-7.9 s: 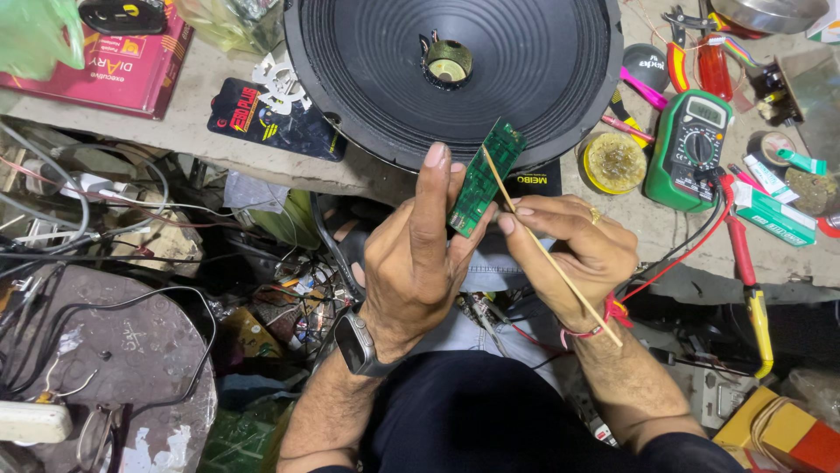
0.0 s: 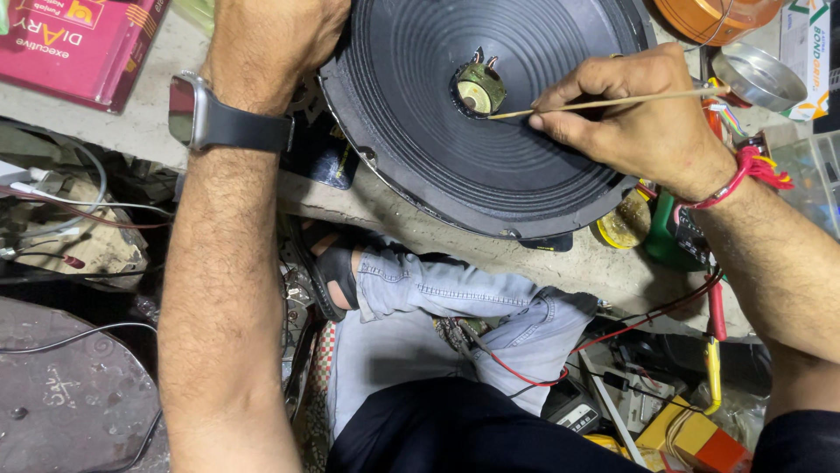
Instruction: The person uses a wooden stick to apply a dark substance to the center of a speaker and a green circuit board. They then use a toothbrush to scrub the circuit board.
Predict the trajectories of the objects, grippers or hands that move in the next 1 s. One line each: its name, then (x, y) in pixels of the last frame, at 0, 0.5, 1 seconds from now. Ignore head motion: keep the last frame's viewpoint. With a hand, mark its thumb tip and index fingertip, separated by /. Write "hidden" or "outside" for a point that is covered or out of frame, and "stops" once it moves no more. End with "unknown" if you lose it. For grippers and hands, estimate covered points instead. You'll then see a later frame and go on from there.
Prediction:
right hand: (539, 119)/(549, 110) (521, 125)/(539, 122) (543, 127)/(547, 113)

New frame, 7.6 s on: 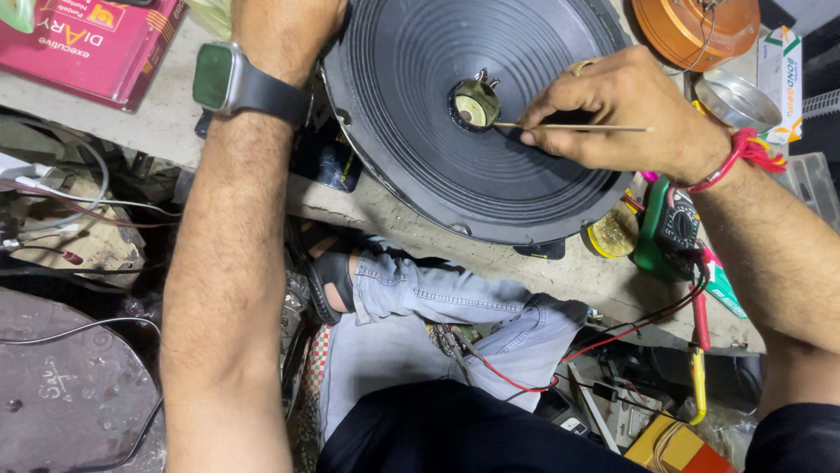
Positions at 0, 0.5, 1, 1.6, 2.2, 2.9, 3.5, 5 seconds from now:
thin wooden stick: (574, 127) (460, 40) (477, 21) (506, 10) (496, 22) (509, 27) (497, 35) (576, 172)
green circuit board: hidden (297, 4) (330, 31) (405, 135) (345, 87) (336, 17) (368, 16) (489, 219)
right hand: (535, 140)/(531, 124) (460, 106)/(470, 89) (460, 55)/(476, 45) (481, 55)/(495, 50) (475, 59)/(490, 53) (486, 45)/(502, 52) (467, 85)/(483, 86) (524, 177)/(536, 169)

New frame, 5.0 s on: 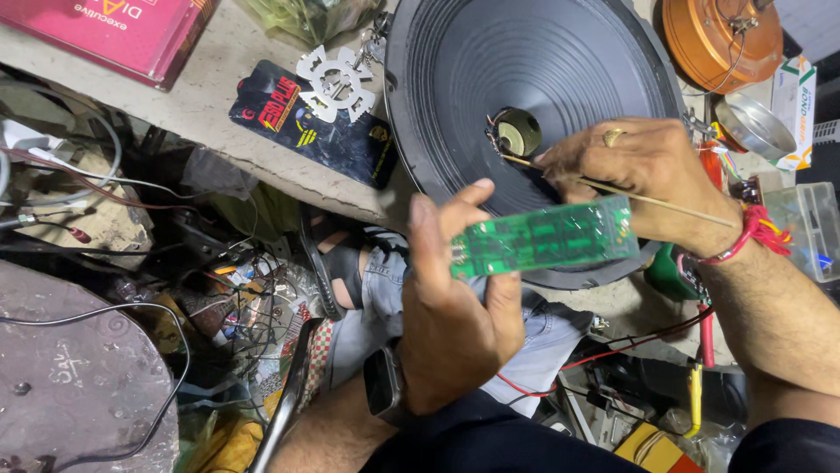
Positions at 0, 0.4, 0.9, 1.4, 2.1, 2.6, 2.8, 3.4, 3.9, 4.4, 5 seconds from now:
thin wooden stick: (617, 192) (670, 178) (636, 192) (636, 189) (611, 196) (593, 200) (618, 184) (574, 186) (649, 145) (713, 127) (564, 73)
green circuit board: (546, 238) (595, 291) (598, 324) (588, 320) (586, 323) (589, 317) (577, 325) (447, 36) outside (510, 213) (393, 241)
large black speaker: (516, 134) (515, 136) (520, 138) (515, 136) (529, 134) (551, 135) (558, 136) (547, 163) stops
left hand: (510, 254)/(420, 200) (548, 294)/(522, 272) (547, 305)/(543, 305) (534, 303)/(532, 302) (518, 304)/(526, 299) (526, 299)/(526, 287) (525, 306)/(506, 276) (451, 79)/outside outside (487, 249)/(382, 183) (387, 267)/(298, 209)
right hand: (561, 192)/(575, 185) (586, 169)/(593, 162) (568, 183)/(571, 177) (567, 179)/(572, 176) (556, 186)/(564, 181) (545, 189)/(564, 184) (554, 176)/(563, 163) (534, 168)/(554, 169) (580, 139)/(586, 126) (635, 137)/(640, 137) (523, 115)/(544, 119)

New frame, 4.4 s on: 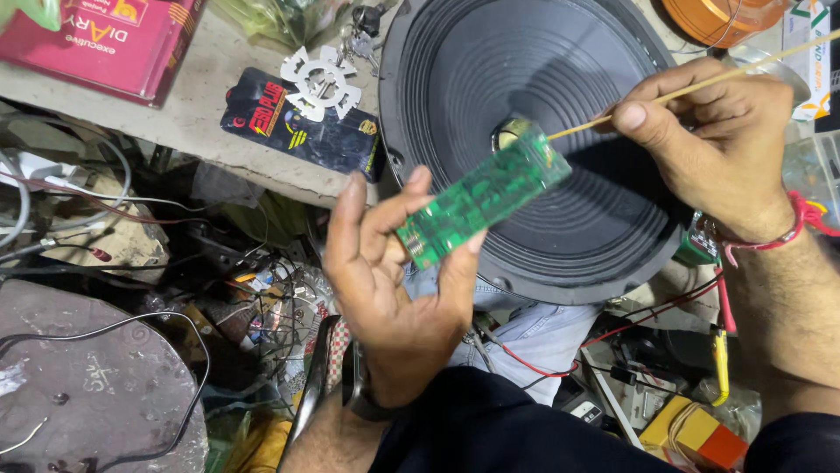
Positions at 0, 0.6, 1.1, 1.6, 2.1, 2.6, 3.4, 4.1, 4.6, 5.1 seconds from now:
thin wooden stick: (702, 84) (535, 45) (527, 38) (535, 43) (538, 50) (525, 63) (522, 66) (527, 75) (531, 75) (536, 77)
green circuit board: (483, 197) (377, 235) (341, 252) (323, 252) stops
left hand: (468, 235)/(348, 180) (375, 261)/(280, 213) (345, 276)/(249, 234) (326, 275)/(232, 232) (326, 274)/(237, 233) (328, 272)/(238, 230) (325, 273)/(240, 235) stops
right hand: (619, 104)/(626, 104) (497, 94)/(522, 96) (497, 72)/(519, 83) (504, 75)/(516, 86) (502, 99)/(517, 105) (483, 135)/(530, 135) (489, 142)/(516, 142) stops

